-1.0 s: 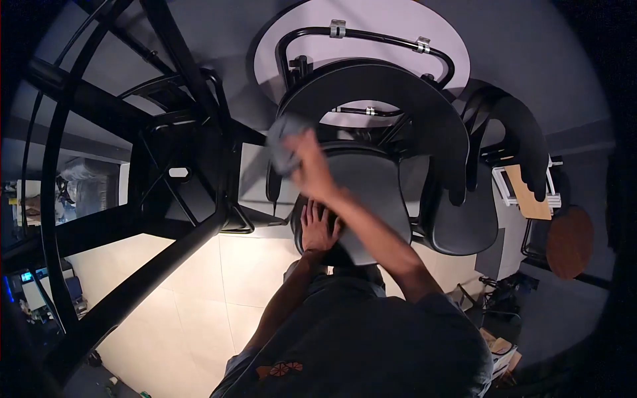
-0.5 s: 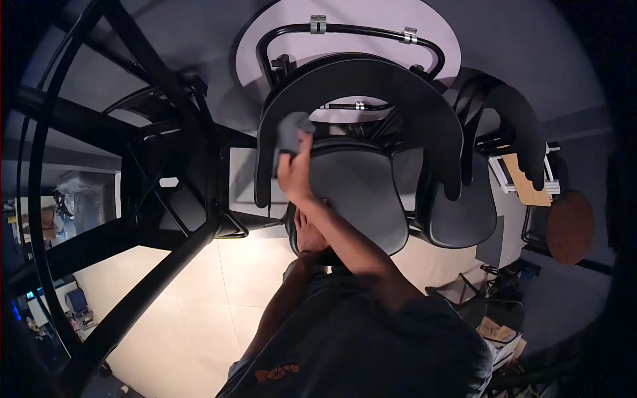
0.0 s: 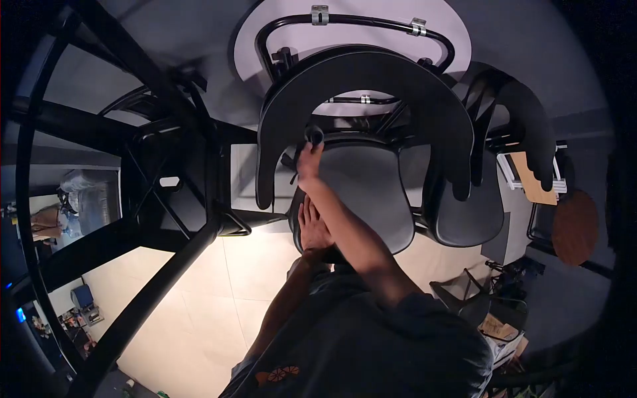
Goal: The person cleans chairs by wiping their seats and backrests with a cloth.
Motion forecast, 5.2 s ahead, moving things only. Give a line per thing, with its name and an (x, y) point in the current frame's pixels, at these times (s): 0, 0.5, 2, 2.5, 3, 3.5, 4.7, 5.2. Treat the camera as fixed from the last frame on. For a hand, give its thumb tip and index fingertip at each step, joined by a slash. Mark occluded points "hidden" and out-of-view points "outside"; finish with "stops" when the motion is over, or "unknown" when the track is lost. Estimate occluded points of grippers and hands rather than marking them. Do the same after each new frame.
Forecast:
gray cleaning cloth: (308, 145) (314, 75) (268, 150) (364, 131) (422, 116) (287, 127) (385, 202) (381, 215)
right hand: (302, 141)/(313, 123) (300, 108)/(309, 80) (282, 162)/(264, 139) (382, 138)/(385, 113) (415, 128)/(425, 114) (291, 156)/(274, 118) (401, 217)/(401, 197) (376, 245)/(374, 225)

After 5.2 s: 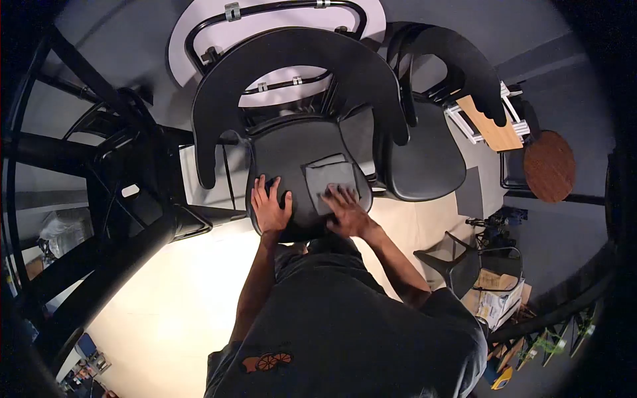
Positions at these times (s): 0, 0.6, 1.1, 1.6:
gray cleaning cloth: (330, 182) (314, 123) (346, 161) (360, 178)
right hand: (333, 212)/(325, 193) (302, 129)/(301, 111) (340, 163)/(348, 145) (356, 183)/(365, 167)

